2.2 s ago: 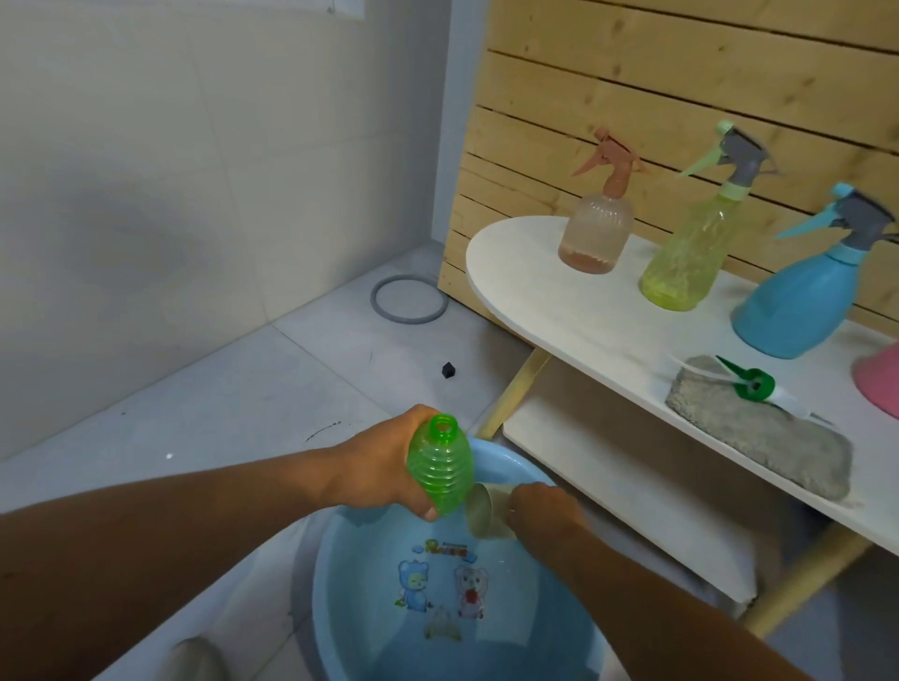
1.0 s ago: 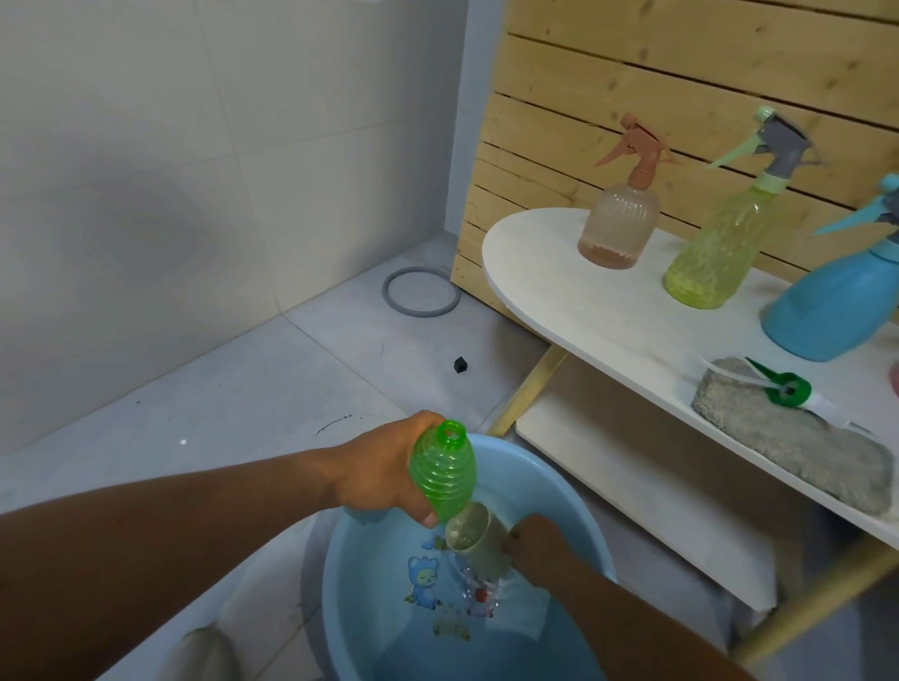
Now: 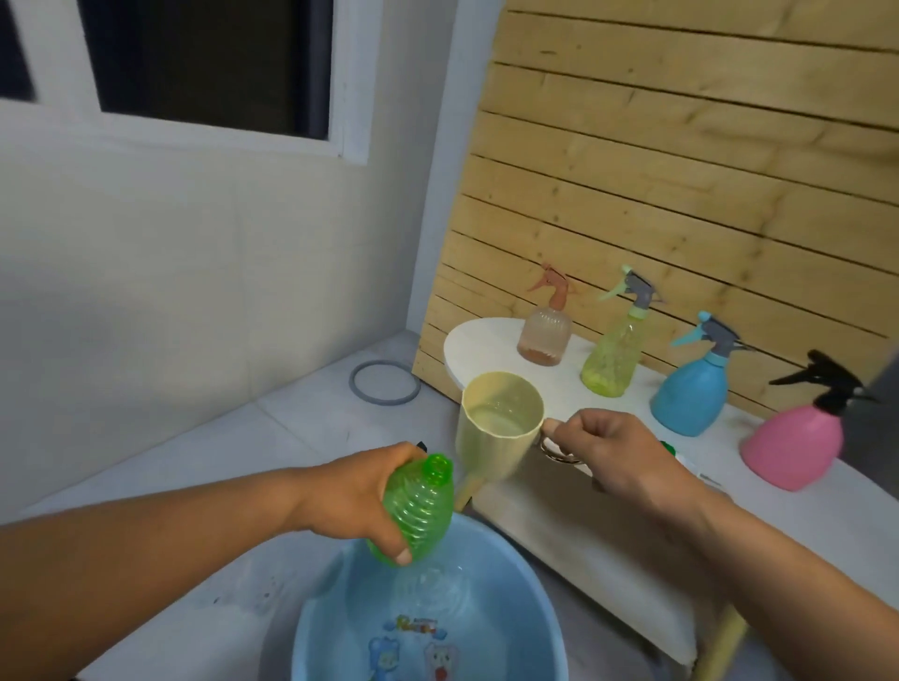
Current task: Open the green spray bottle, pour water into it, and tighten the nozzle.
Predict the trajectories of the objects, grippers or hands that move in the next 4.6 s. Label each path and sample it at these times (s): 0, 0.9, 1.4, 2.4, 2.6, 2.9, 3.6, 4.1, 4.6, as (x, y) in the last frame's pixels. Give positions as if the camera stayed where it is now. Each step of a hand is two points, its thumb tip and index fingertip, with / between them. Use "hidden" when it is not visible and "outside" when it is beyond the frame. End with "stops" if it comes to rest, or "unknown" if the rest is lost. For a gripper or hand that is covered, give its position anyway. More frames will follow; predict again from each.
cream mug with metal handle: (497, 424) (480, 434) (474, 433) stops
left hand: (406, 559)/(431, 478) (424, 564)/(442, 479) (426, 563)/(443, 477) (424, 565)/(447, 482) (423, 567)/(445, 482) stops
right hand: (543, 417)/(569, 450) (527, 430)/(555, 454) (522, 430)/(546, 449) (520, 428)/(541, 443) (519, 429)/(540, 442) (520, 430)/(541, 441) (519, 430)/(537, 440) stops

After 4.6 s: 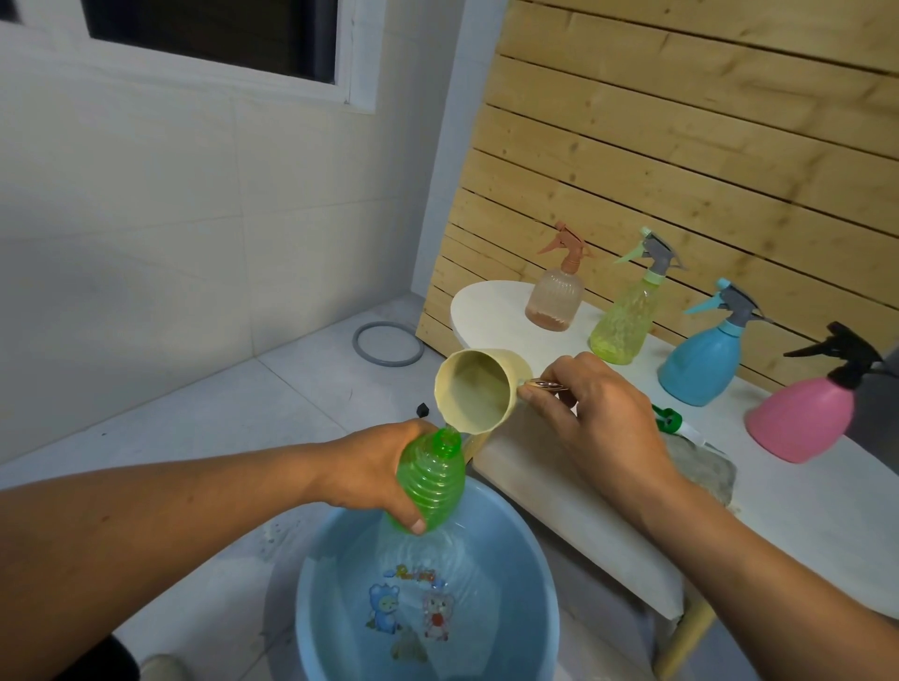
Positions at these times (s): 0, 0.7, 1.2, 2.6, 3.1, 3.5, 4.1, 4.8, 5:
green ribbed spray bottle body: (433, 476) (432, 477) (431, 477) (432, 479) (432, 478) (432, 478) (432, 472) (423, 469) (412, 479)
cream mug with metal handle: (480, 389) (479, 388) (478, 386) (477, 382) (476, 377) (475, 372) (470, 368) (488, 416) (475, 446)
left hand: (424, 525)/(447, 441) (423, 527)/(446, 443) (423, 527)/(446, 444) (424, 527)/(446, 444) (424, 527)/(445, 446) (424, 527)/(443, 447) (428, 519)/(444, 443) (422, 519)/(434, 437) (415, 528)/(422, 449)
right hand: (526, 387)/(544, 394) (525, 387)/(545, 394) (526, 387)/(541, 392) (524, 387)/(539, 389) (524, 386)/(536, 381) (524, 384)/(538, 381) (521, 384)/(537, 381) (534, 406)/(540, 439) (517, 458)/(507, 476)

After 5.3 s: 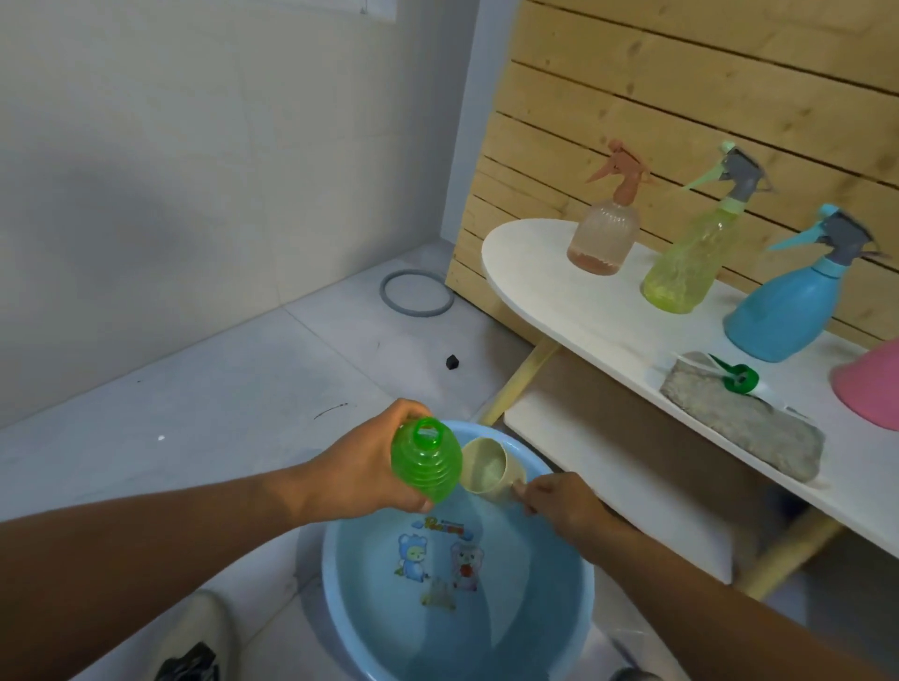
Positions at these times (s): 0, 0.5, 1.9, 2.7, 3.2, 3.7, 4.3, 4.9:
green ribbed spray bottle body: (427, 458) (422, 460) (402, 425) (438, 419) (449, 429) stops
cream mug with metal handle: (490, 469) (481, 505) (491, 406) (513, 341) (508, 342) stops
left hand: (432, 505)/(434, 426) (430, 504)/(428, 431) (394, 477)/(414, 394) (443, 473)/(458, 388) (449, 481)/(469, 399) stops
right hand: (516, 481)/(531, 513) (505, 520)/(503, 518) (533, 403)/(555, 424) (571, 335)/(587, 364) (571, 337)/(599, 366) (569, 337)/(596, 357) (568, 334)/(592, 349) (568, 331)/(589, 344)

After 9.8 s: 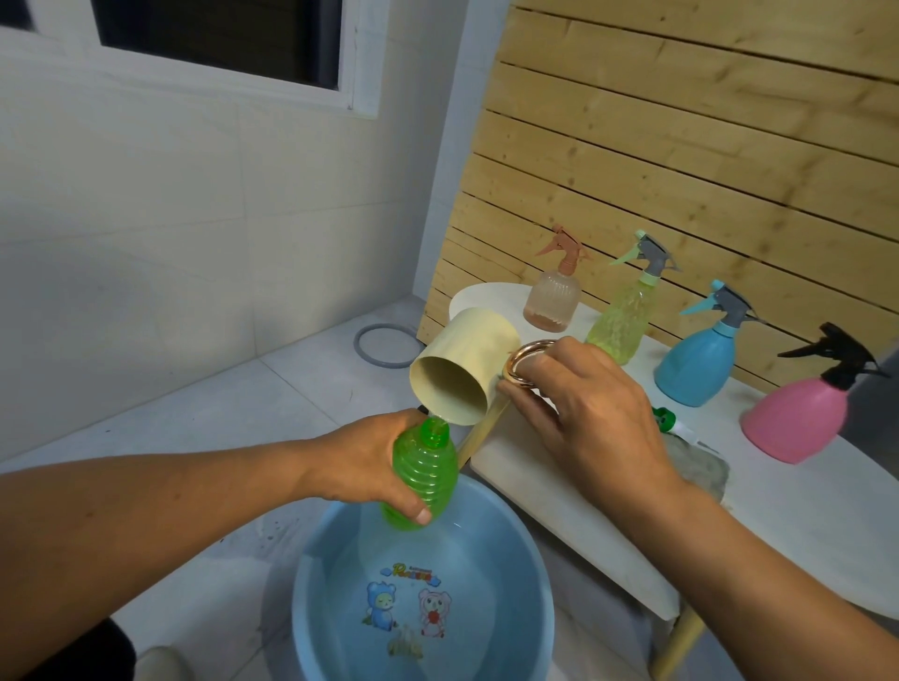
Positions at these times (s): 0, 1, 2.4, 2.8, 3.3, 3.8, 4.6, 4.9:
green ribbed spray bottle body: (424, 468) (405, 482) (379, 519) (382, 506) (403, 488) (417, 479) (425, 476) (426, 477)
cream mug with metal handle: (464, 365) (471, 454) (441, 557) (457, 466) (465, 414) (475, 404) (482, 401) (483, 399)
left hand: (427, 515)/(443, 444) (412, 530)/(418, 452) (380, 565)/(392, 492) (382, 556)/(394, 484) (415, 535)/(417, 455) (434, 524)/(430, 444) (443, 525)/(435, 443) (445, 525)/(435, 444)
right hand: (511, 380)/(523, 376) (511, 465)/(509, 481) (472, 555)/(482, 567) (486, 465)/(505, 480) (505, 401)/(530, 420) (515, 384)/(543, 401) (524, 378)/(555, 396) (521, 377)/(556, 394)

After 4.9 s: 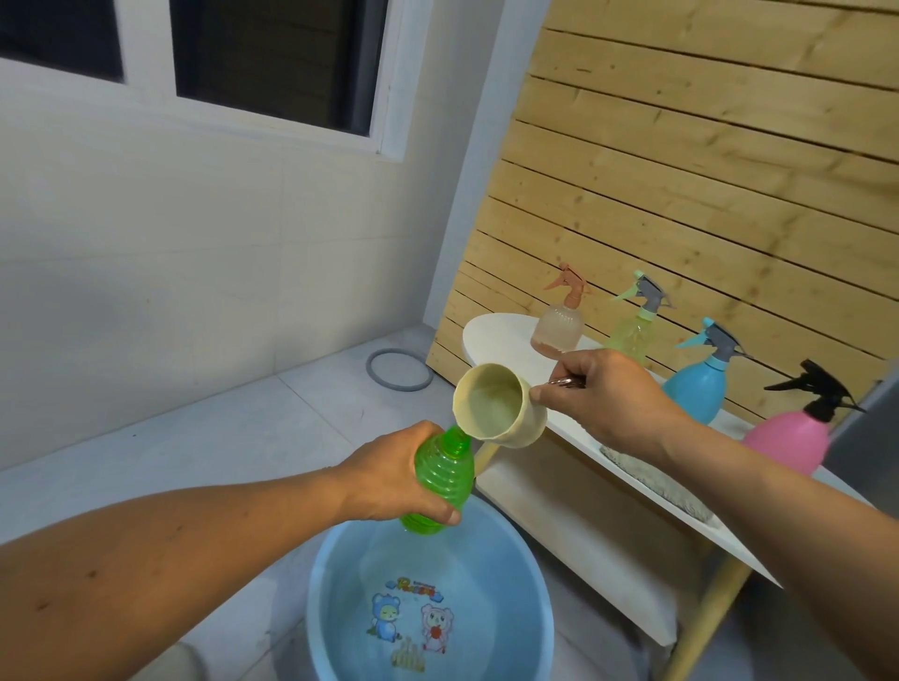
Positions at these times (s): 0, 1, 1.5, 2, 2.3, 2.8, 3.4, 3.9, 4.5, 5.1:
right hand: (532, 388)/(562, 403) (529, 389)/(551, 402) (528, 386)/(551, 398) (529, 385)/(553, 396) (530, 384)/(552, 395) (530, 384)/(555, 393) (529, 380)/(552, 390) (527, 380)/(548, 386) (525, 378)/(542, 378) (528, 380)/(551, 384)

